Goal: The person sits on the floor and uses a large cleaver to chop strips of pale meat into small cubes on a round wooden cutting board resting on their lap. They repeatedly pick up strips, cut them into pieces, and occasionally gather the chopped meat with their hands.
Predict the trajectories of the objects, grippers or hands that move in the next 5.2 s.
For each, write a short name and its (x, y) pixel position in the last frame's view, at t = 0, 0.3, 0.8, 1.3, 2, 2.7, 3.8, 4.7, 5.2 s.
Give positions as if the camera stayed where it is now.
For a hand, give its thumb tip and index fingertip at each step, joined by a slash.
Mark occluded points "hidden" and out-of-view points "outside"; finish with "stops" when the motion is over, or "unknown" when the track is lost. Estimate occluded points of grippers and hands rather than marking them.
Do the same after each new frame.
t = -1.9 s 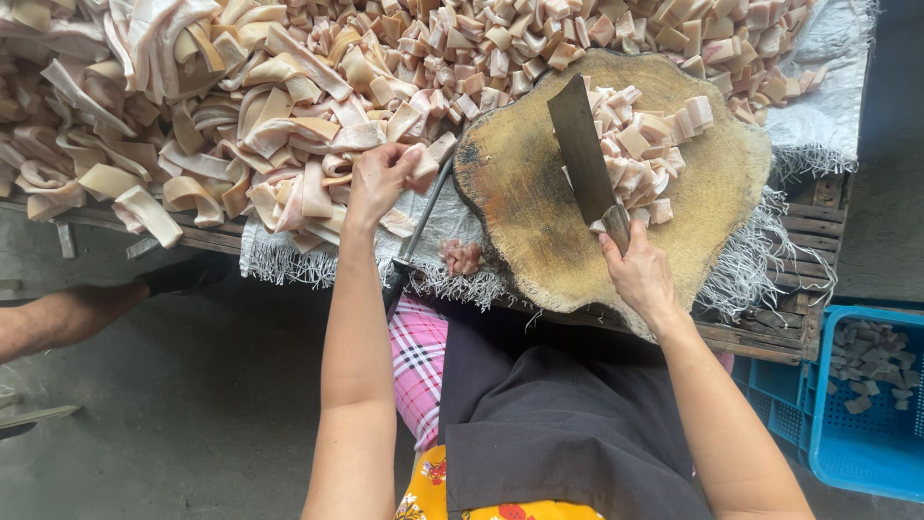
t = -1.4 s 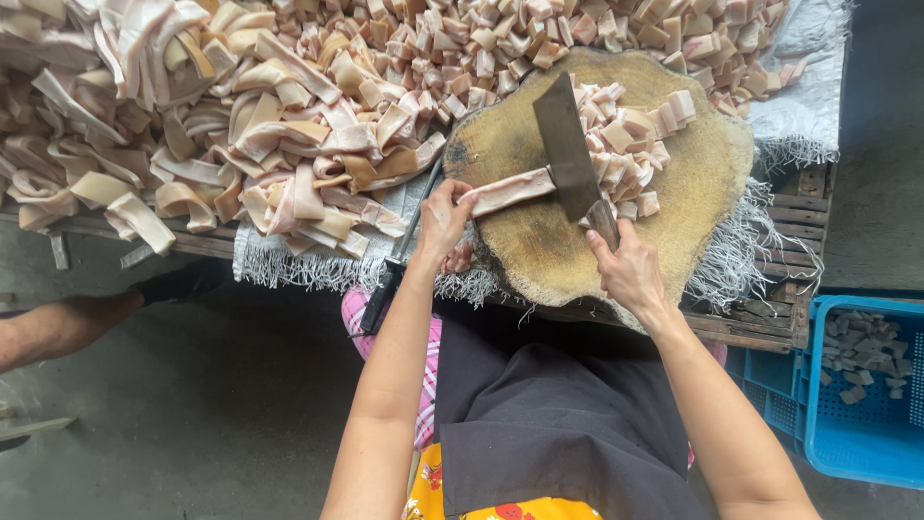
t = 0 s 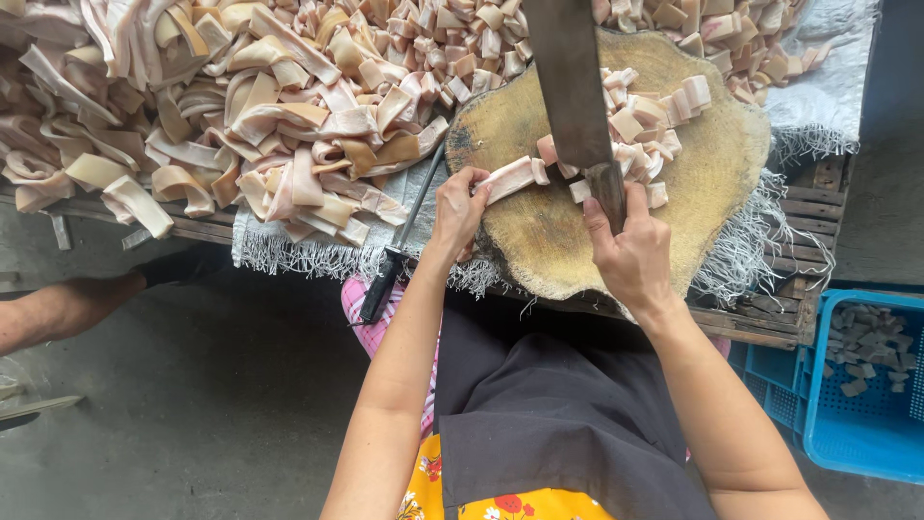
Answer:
large cleaver: (577, 101) (524, 158) (513, 161) (510, 115) (488, 173) (565, 161) (572, 156) (577, 118) (538, 132)
pale meat strip: (377, 202) (377, 202) (377, 202) (377, 202) (377, 202) (388, 190) (379, 186) (505, 182) (489, 185)
left hand: (487, 183)/(483, 174) (489, 184)/(485, 178) (492, 182)/(491, 176) (479, 184)/(475, 173) (372, 206)/(365, 212) (390, 192)/(368, 191) (354, 185)/(353, 179) (462, 192)/(457, 192) (455, 200)/(453, 194)
right hand: (589, 204)/(609, 194) (559, 237)/(576, 237) (541, 231)/(567, 223) (545, 228)/(566, 211) (531, 249)/(550, 235) (591, 239)/(614, 230) (595, 236)/(617, 227) (600, 220)/(615, 213) (573, 214)/(594, 208)

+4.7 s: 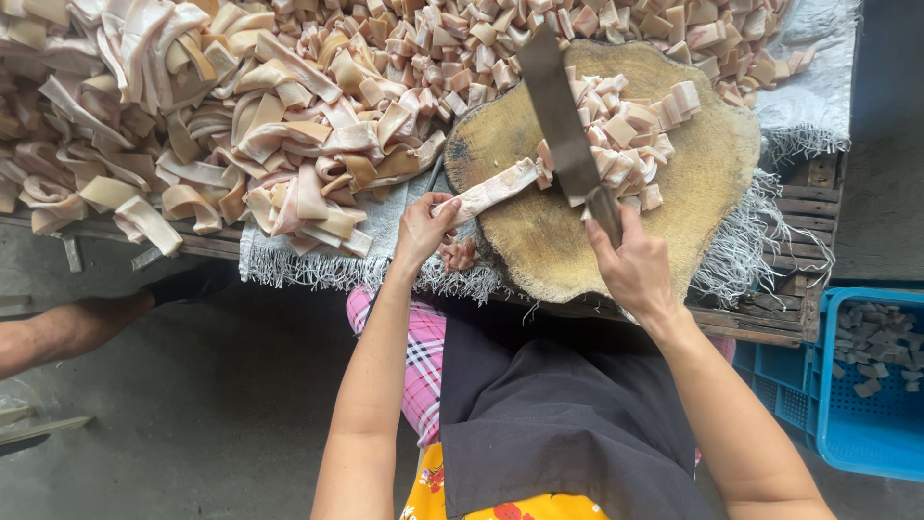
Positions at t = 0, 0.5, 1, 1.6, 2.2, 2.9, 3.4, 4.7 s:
large cleaver: (563, 127) (526, 142) (517, 156) (505, 159) (519, 123) (505, 166) (500, 140) (646, 120)
pale meat strip: (488, 191) (477, 197) (476, 198) (471, 201) (505, 187) (498, 195) (500, 190) hidden
heap of chopped meat cubes: (628, 136) (628, 136) (628, 136) (628, 136) (628, 136) (628, 136) (628, 136) (590, 77)
left hand: (456, 203)/(451, 203) (450, 211)/(448, 206) (456, 210)/(450, 203) (463, 209)/(454, 202) (484, 196)/(477, 194) (489, 191)/(483, 189) (481, 190)/(481, 184) (569, 125)/(593, 78)
right hand: (590, 225)/(606, 217) (564, 220)/(585, 214) (554, 227)/(573, 225) (550, 232)/(571, 231) (547, 216)/(568, 197) (539, 241)/(560, 237) (538, 235)/(561, 222) (618, 215)/(639, 220)

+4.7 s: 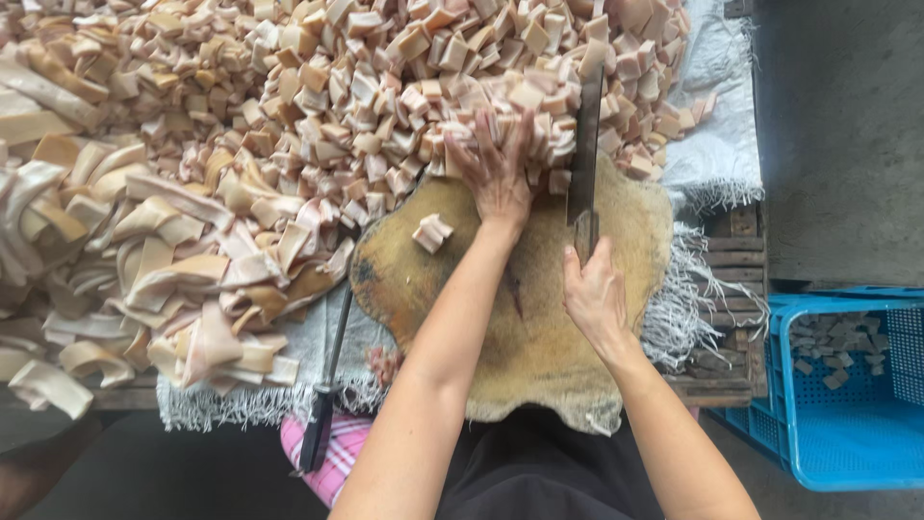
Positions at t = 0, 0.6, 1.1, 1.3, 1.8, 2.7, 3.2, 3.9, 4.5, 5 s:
large cleaver: (585, 152) (523, 117) (531, 142) (538, 196) (531, 197) (548, 196) (550, 188) (589, 231) (541, 168) (559, 178)
heap of chopped meat cubes: (513, 127) (446, 46) hidden hidden hidden hidden hidden hidden hidden hidden
handful of meat strips: hidden hidden hidden hidden (239, 270) (321, 160) (362, 199) (360, 253) hidden hidden
handful of meat strips: hidden hidden hidden hidden hidden (198, 148) (198, 148) (195, 174) (319, 202) (316, 233)
left hand: (516, 155)/(530, 113) (420, 44)/(417, 11) (414, 140)/(432, 99) (443, 262)/(451, 215) (384, 115)/(393, 84) (363, 179)/(313, 140) (400, 216)/(368, 194) (212, 148)/(178, 161) (363, 178)/(350, 172) (176, 205)/(133, 211)
right hand: (567, 247)/(590, 248) (530, 205)/(555, 191) (551, 238)/(568, 227) (563, 291)/(577, 283) (551, 276)/(574, 269) (570, 272)/(593, 261) (572, 265)/(596, 257) (610, 318)/(633, 316) (561, 245)/(584, 238) (576, 259)/(600, 257)

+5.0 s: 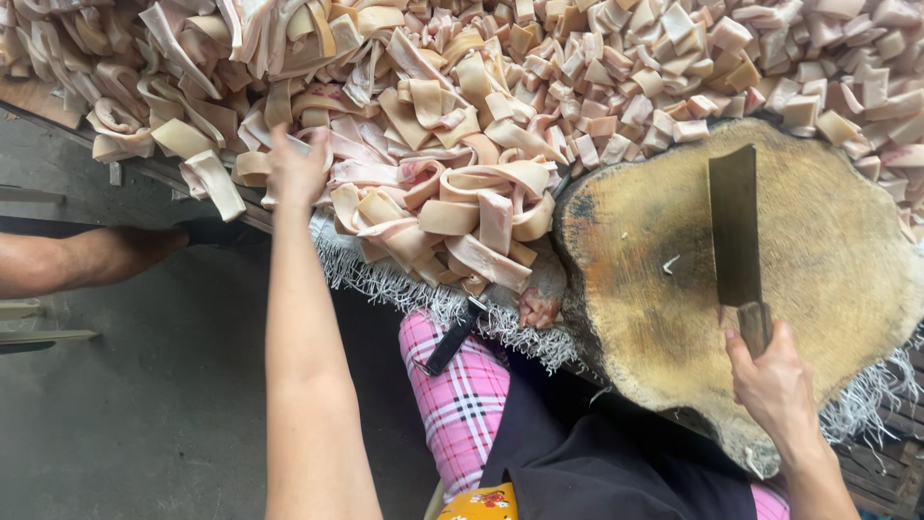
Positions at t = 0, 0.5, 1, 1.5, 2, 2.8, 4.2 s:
large cleaver: (738, 238) (763, 289) (732, 258) (709, 223) (710, 217) (713, 211) (748, 262)
handful of meat strips: (293, 150) (315, 168) (433, 138) (481, 174) (459, 185) hidden hidden
left hand: (325, 135)/(282, 127) (332, 137)/(294, 155) (456, 153)/(446, 153) (547, 222)/(525, 153) (370, 190)/(361, 197) (532, 127)/(532, 103) (589, 263)/(578, 255)
right hand: (729, 332)/(752, 337) (748, 390)/(772, 401) (723, 353)/(752, 353) (707, 312)/(735, 307) (709, 309)/(732, 302) (712, 304)/(740, 299) (741, 354)/(759, 347)

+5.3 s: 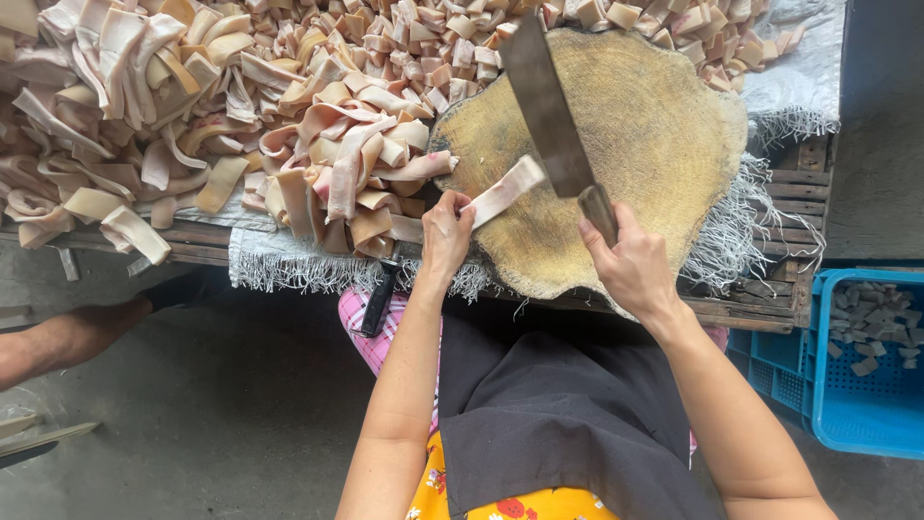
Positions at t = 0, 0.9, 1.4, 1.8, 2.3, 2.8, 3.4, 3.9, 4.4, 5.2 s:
large cleaver: (552, 123) (589, 152) (538, 166) (587, 102) (574, 106) (547, 118) (538, 110) (553, 134) (546, 162) (564, 121)
pale meat strip: (504, 192) (510, 205) (501, 210) (520, 197) (518, 193) (513, 196) (509, 205) (518, 194) (517, 197) (542, 172)
left hand: (471, 206)/(466, 202) (468, 217)/(471, 205) (465, 218)/(466, 207) (483, 207)/(478, 202) (487, 202)/(483, 198) (497, 200)/(493, 199) (486, 209)/(481, 206) (499, 195)/(495, 192) (503, 194)/(501, 192) (456, 179)/(451, 157)
right hand: (581, 222)/(599, 216) (603, 235)/(609, 236) (569, 246)/(587, 230) (592, 231)/(612, 213) (595, 229)/(613, 216) (582, 233)/(598, 217) (566, 247)/(583, 224) (585, 234)/(602, 229) (579, 244)/(597, 235) (586, 232)/(598, 220)

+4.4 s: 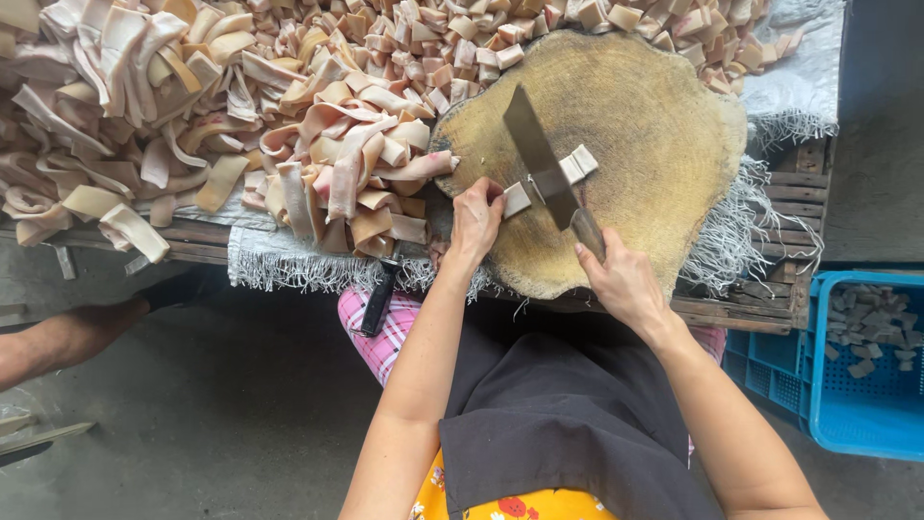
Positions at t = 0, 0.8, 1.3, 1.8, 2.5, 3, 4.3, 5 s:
large cleaver: (544, 163) (562, 122) (604, 173) (611, 170) (614, 169) (616, 170) (626, 167) (531, 173)
pale meat strip: (515, 198) (540, 173) (549, 179) hidden hidden hidden hidden hidden
pinkish meat strip: (423, 168) (423, 168) (423, 168) (423, 168) (367, 113) (514, 183) (535, 195) (457, 201)
left hand: (502, 195)/(500, 192) (454, 180)/(449, 157) (542, 177)/(546, 159) (542, 154)/(548, 135) (373, 122)/(366, 130) (449, 172)/(448, 170) (499, 173)/(491, 161) (414, 219)/(421, 216)
right hand: (578, 246)/(595, 236) (585, 233)/(596, 222) (618, 261)/(635, 254) (619, 261)/(639, 255) (622, 257)/(641, 256) (623, 257)/(637, 260) (635, 255)/(657, 251) (566, 261)/(582, 248)

